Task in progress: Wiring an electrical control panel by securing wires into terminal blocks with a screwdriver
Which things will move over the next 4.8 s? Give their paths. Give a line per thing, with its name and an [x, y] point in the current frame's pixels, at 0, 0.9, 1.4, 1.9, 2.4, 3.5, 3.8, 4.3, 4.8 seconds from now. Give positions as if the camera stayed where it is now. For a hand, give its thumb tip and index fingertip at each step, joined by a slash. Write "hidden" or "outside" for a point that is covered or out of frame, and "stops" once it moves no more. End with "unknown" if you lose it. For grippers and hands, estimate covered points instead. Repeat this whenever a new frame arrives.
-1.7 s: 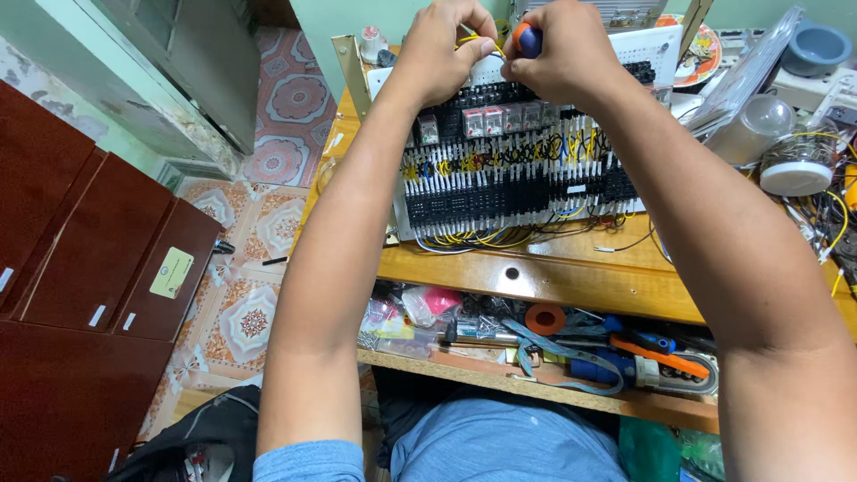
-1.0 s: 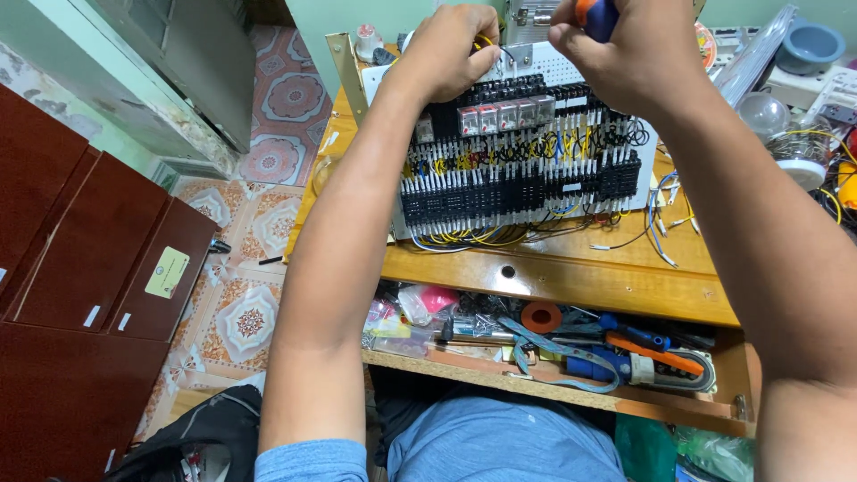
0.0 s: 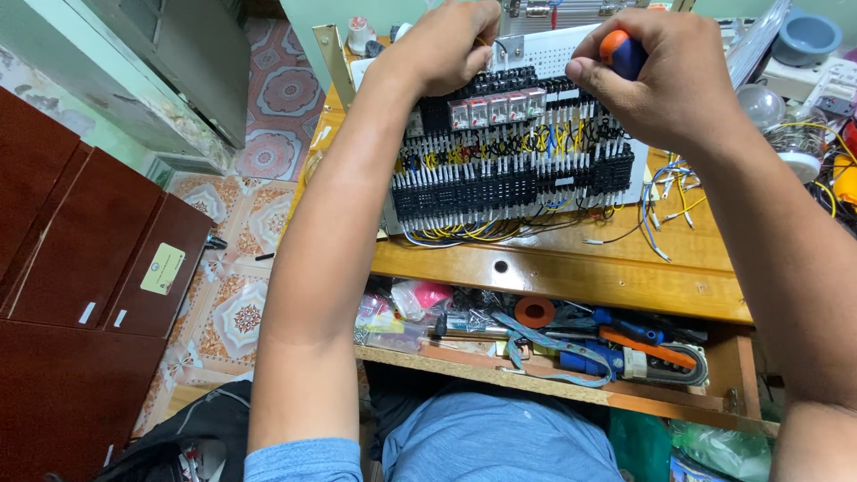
orange and blue screwdriver: [621, 54] [545, 80] [525, 85] [503, 93] hidden [497, 89] [604, 104] outside [816, 197]
left hand: [478, 54]/[480, 46] [482, 59]/[493, 32] [484, 63]/[495, 29] [479, 60]/[492, 30] [474, 65]/[491, 34] [478, 62]/[489, 32] [415, 45]/[435, 29] [390, 54]/[418, 41] [406, 56]/[415, 33]
right hand: [572, 66]/[580, 64] [529, 95]/[544, 66] [525, 95]/[521, 80] [491, 88]/[504, 74] [510, 85]/[479, 58] [490, 95]/[498, 74] [587, 105]/[616, 83] outside [796, 209]/[805, 205]

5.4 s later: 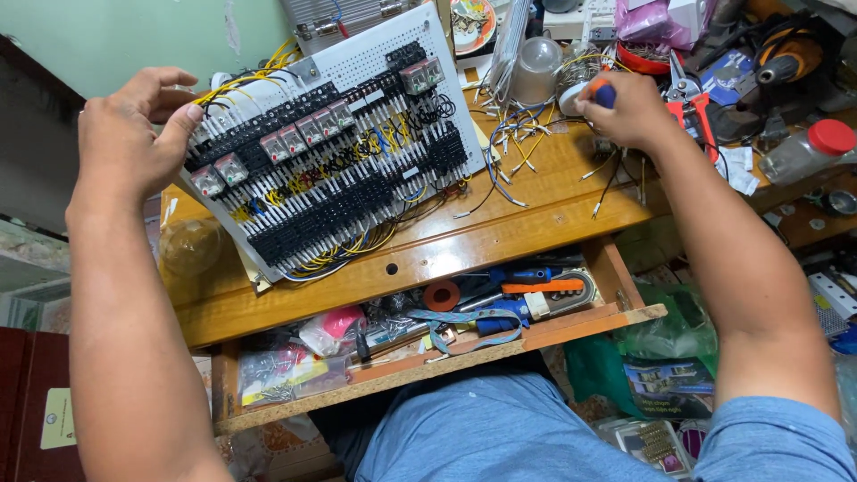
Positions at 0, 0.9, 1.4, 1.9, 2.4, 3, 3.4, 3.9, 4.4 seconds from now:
orange and blue screwdriver: [603, 95] [457, 217] [454, 218] [452, 220] [462, 215] [459, 221] [459, 222] [458, 235] [447, 239]
left hand: [194, 114]/[193, 85] [394, 234]/[398, 229] [418, 260]/[421, 249] [419, 264]/[420, 238] [398, 235]/[405, 228] [400, 238]/[401, 225] [407, 249]/[412, 229] [415, 261]/[413, 230] [399, 238]/[405, 234]
right hand: [577, 105]/[585, 103] [423, 236]/[422, 226] [419, 226]/[421, 220] [418, 228]/[424, 229] [426, 216]/[426, 214] [427, 224]/[427, 217] [425, 221]/[431, 232] [429, 227]/[432, 236] [416, 247]/[420, 250]

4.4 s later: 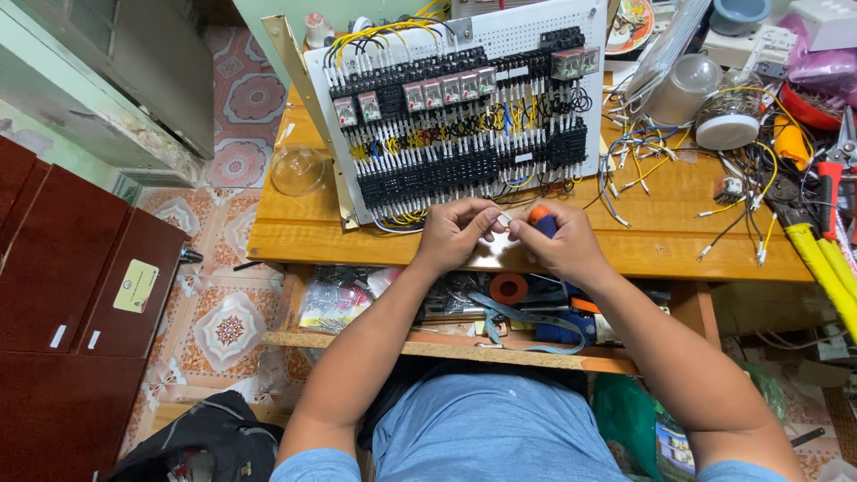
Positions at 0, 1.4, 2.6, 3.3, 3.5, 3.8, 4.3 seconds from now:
orange and blue screwdriver: [545, 226] [537, 231] [538, 234] [541, 231] [537, 233] [570, 220] [559, 221]
right hand: [510, 225]/[514, 230] [503, 229]/[505, 226] [509, 221]/[511, 230] [508, 220]/[509, 229] [502, 228]/[504, 234] [535, 203]/[533, 194] [528, 211]/[528, 204]

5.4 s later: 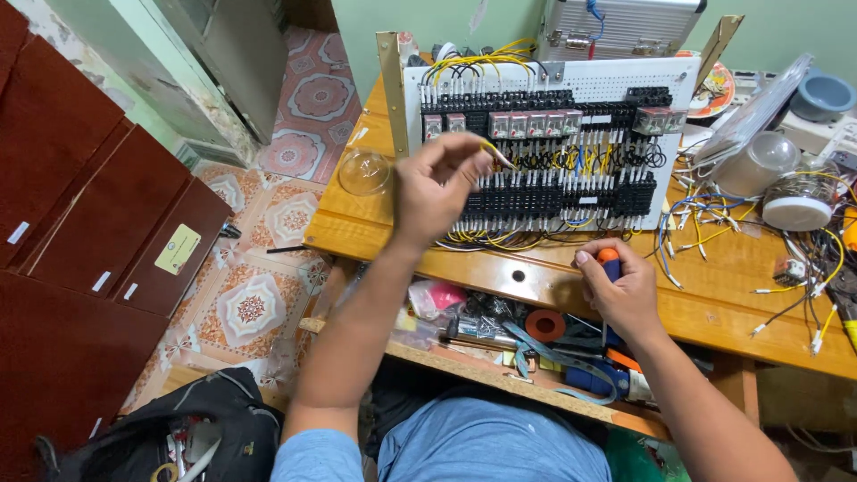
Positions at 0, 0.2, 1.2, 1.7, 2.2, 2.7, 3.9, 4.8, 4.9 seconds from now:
orange and blue screwdriver: [609, 272] [603, 271] [595, 268] [595, 268] [595, 268] [591, 270] [452, 105] [438, 103] [431, 112]
short yellow wire with white ferrules: [491, 149] [432, 75] [433, 77] [429, 74] [433, 75] [433, 76] [445, 78] stops
left hand: [489, 156]/[486, 143] [430, 81]/[427, 78] [442, 81]/[440, 83] [441, 79]/[439, 80] [443, 81]/[441, 82] [442, 86]/[441, 80] [441, 89]/[432, 82] [430, 91]/[431, 82] [421, 88]/[432, 82]
right hand: [579, 254]/[577, 253] [574, 254]/[576, 261] [565, 256]/[568, 261] [564, 258]/[567, 262] [564, 257]/[566, 262] [559, 264]/[563, 265] [443, 109]/[447, 97] [426, 116]/[421, 89] [424, 128]/[418, 108]

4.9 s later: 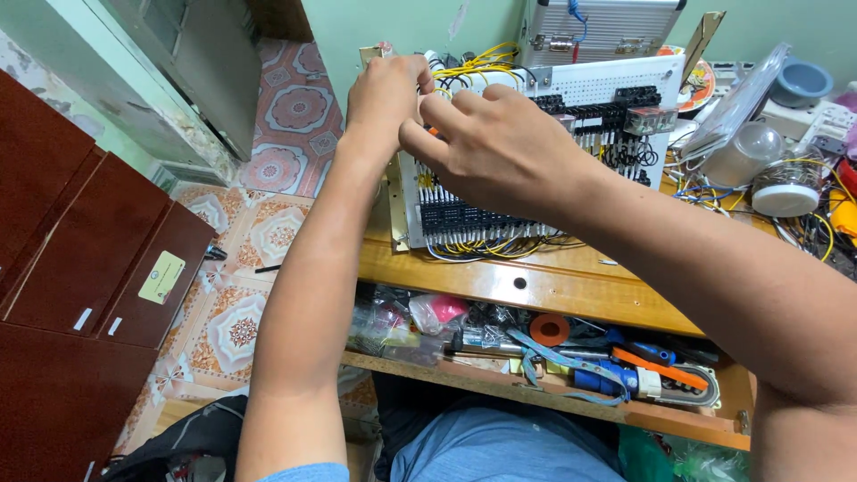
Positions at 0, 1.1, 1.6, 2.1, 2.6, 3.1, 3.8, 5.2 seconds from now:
orange and blue screwdriver: [437, 133] hidden [502, 142] [593, 196] [604, 211] [608, 214] [600, 216] [520, 128]
short yellow wire with white ferrules: [434, 86] [435, 85] [431, 85] [445, 80] [451, 84] stops
left hand: [414, 102]/[425, 95] [408, 103]/[424, 98] [440, 105]/[431, 85] [464, 102]/[460, 98] [453, 101]/[458, 103] [417, 100]/[453, 103] [419, 98]/[457, 101] [431, 100]/[451, 103]
right hand: [429, 150]/[422, 130] [412, 144]/[411, 135] [479, 130]/[507, 123] [574, 198]/[601, 180] [586, 217]/[607, 196] [592, 222]/[610, 198] [586, 225]/[609, 204] [504, 131]/[517, 112]

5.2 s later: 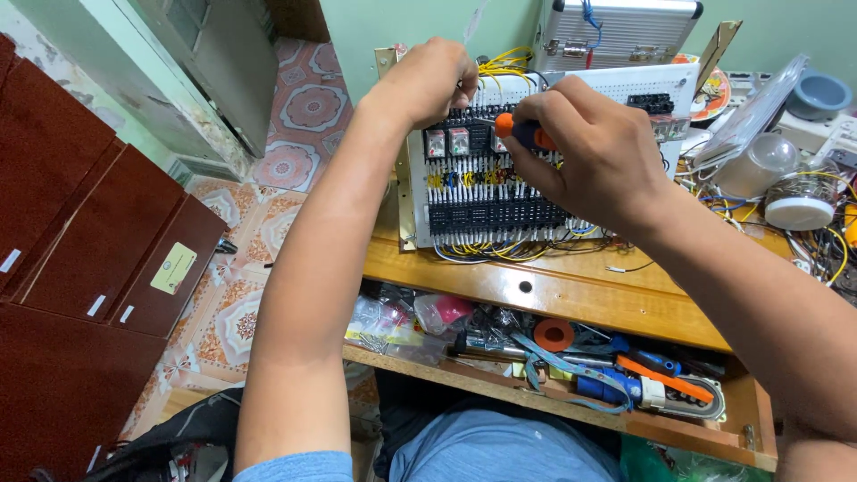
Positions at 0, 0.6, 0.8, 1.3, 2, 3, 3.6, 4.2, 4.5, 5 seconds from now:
orange and blue screwdriver: [525, 131] [493, 133] [484, 135] [477, 130] [483, 135] [489, 125] [498, 125] [498, 124] [494, 122] [488, 128]
right hand: [509, 134]/[523, 115] [485, 130]/[501, 122] [477, 130]/[491, 128] [479, 156]/[460, 138] [475, 149]/[482, 146] [489, 142]/[488, 140] [509, 143]/[499, 123] [505, 145]/[496, 127] [500, 145]/[495, 128] [489, 142]/[497, 144]

